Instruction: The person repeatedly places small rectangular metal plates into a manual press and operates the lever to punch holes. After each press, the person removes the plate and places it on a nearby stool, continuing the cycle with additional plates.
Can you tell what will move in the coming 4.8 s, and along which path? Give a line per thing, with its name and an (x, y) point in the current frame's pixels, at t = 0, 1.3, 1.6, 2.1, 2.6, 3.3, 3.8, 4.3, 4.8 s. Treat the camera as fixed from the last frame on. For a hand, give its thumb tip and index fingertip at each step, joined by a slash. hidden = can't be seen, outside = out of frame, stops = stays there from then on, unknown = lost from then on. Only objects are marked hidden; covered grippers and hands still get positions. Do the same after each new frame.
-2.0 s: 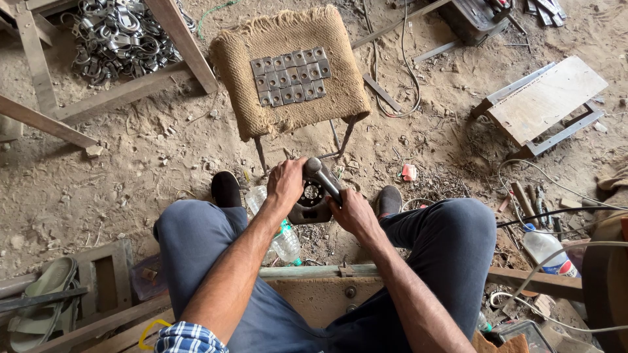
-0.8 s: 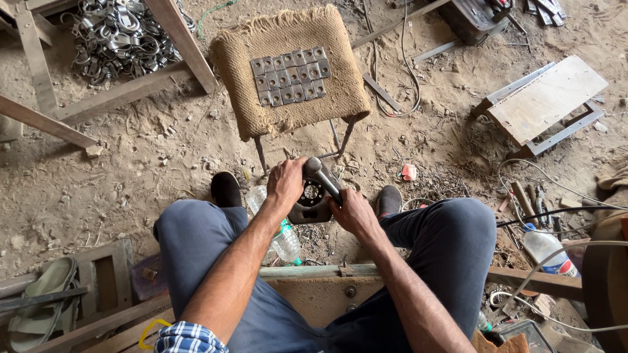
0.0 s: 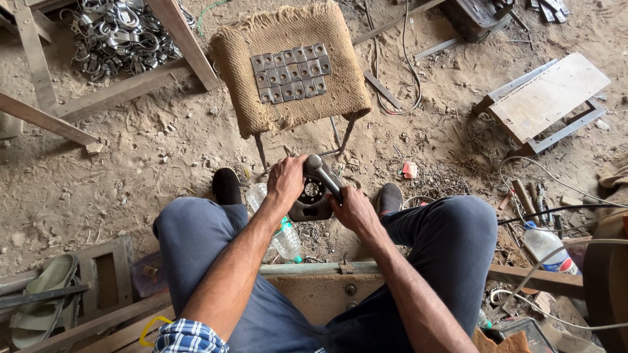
ball-peen hammer: (328, 180) (327, 182) (327, 183) (326, 183) (327, 181) (320, 177) (317, 174) (314, 177) (323, 176)
small rectangular metal plate with a hole: hidden hidden hidden hidden hidden (261, 141) (227, 174) (223, 160) (284, 144)
left hand: (299, 167)/(306, 147) (300, 170)/(306, 149) (299, 168)/(306, 149) (299, 170)/(306, 150) (297, 168)/(306, 149) (277, 159)/(273, 146) (238, 185)/(228, 156) (236, 176)/(220, 143) (285, 156)/(281, 142)
right hand: (329, 198)/(341, 202) (328, 198)/(340, 202) (328, 199)/(340, 203) (327, 199)/(340, 202) (328, 196)/(337, 199) (322, 192)/(333, 196) (318, 189)/(326, 192) (318, 190)/(322, 193) (319, 186)/(338, 193)

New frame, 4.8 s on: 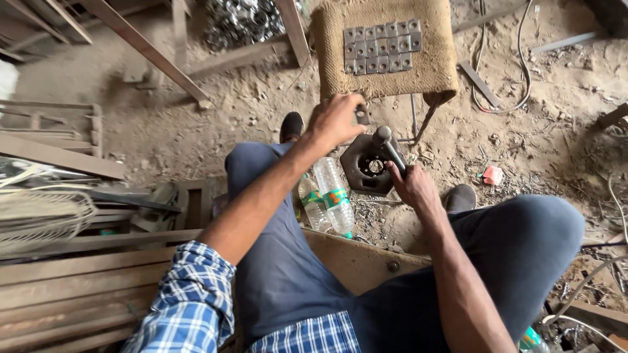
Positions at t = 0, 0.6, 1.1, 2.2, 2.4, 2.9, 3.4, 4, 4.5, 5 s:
small rectangular metal plate with a hole: (362, 115) (376, 131) (376, 149) (369, 152) stops
left hand: (361, 126)/(360, 112) (365, 129)/(364, 115) (365, 140)/(376, 124) (374, 163)/(372, 138) (373, 162)/(371, 138) (371, 163)/(369, 141) stops
right hand: (388, 163)/(406, 176) (397, 167)/(410, 191) (404, 159)/(418, 188) (394, 165)/(403, 183) (394, 166)/(400, 184) (392, 166)/(400, 181) (392, 166)/(398, 183) stops

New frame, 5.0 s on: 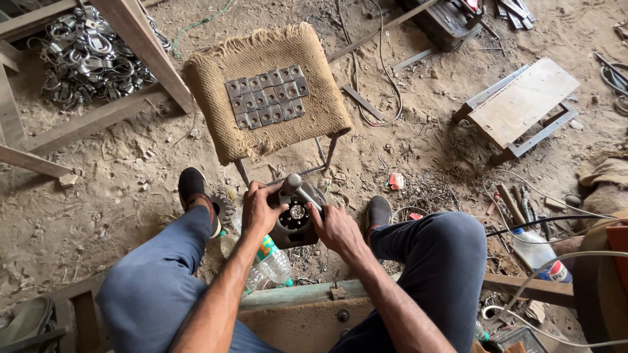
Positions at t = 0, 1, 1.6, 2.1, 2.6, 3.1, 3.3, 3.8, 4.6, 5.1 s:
ball-peen hammer: (309, 199) (323, 191) (319, 196) stops
small rectangular metal plate with a hole: (284, 197) (291, 190) (287, 194) (287, 193) (277, 171) (279, 167) (287, 163) (305, 160) (299, 166) (292, 172)
left hand: (289, 207)/(279, 186) (298, 202)/(289, 182) (294, 205)/(286, 182) (292, 206)/(282, 185) (282, 182)/(278, 161) (291, 169)/(283, 155) (298, 164)/(295, 158) (298, 158)/(302, 158) (295, 164)/(297, 158) (301, 178)/(298, 162)
right hand: (310, 208)/(321, 224) (323, 199)/(338, 215) (317, 202)/(329, 207) (315, 201)/(326, 212) (321, 204)/(333, 219) stops

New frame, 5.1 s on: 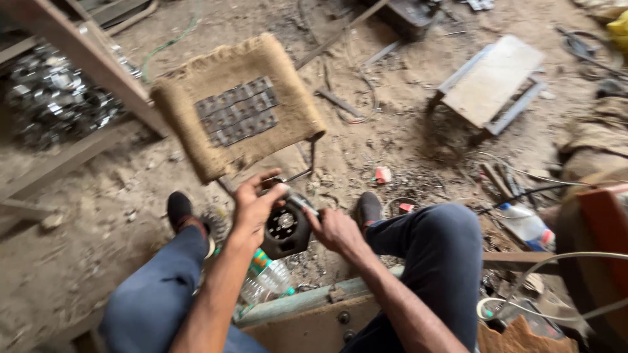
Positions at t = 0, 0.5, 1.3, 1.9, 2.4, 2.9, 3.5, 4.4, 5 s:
ball-peen hammer: (302, 204) (304, 205) (300, 203) (306, 209) (323, 225) (331, 203) (324, 204) stops
small rectangular metal plate with a hole: (274, 182) (264, 187) (268, 181) (261, 173) (290, 199) (294, 204) (294, 204) (284, 203) (287, 201)
left hand: (284, 187)/(279, 171) (279, 197)/(266, 175) (279, 188)/(265, 167) (273, 182)/(256, 165) (296, 210)/(288, 187) (303, 218)/(294, 194) (307, 218)/(292, 190) (292, 216)/(290, 190) (296, 208)/(287, 191)
right hand: (306, 212)/(324, 222) (310, 213)/(320, 216) (306, 211)/(320, 226) (307, 212)/(327, 226) (324, 229)/(344, 233) (336, 211)/(354, 218) (327, 211)/(341, 221) stops

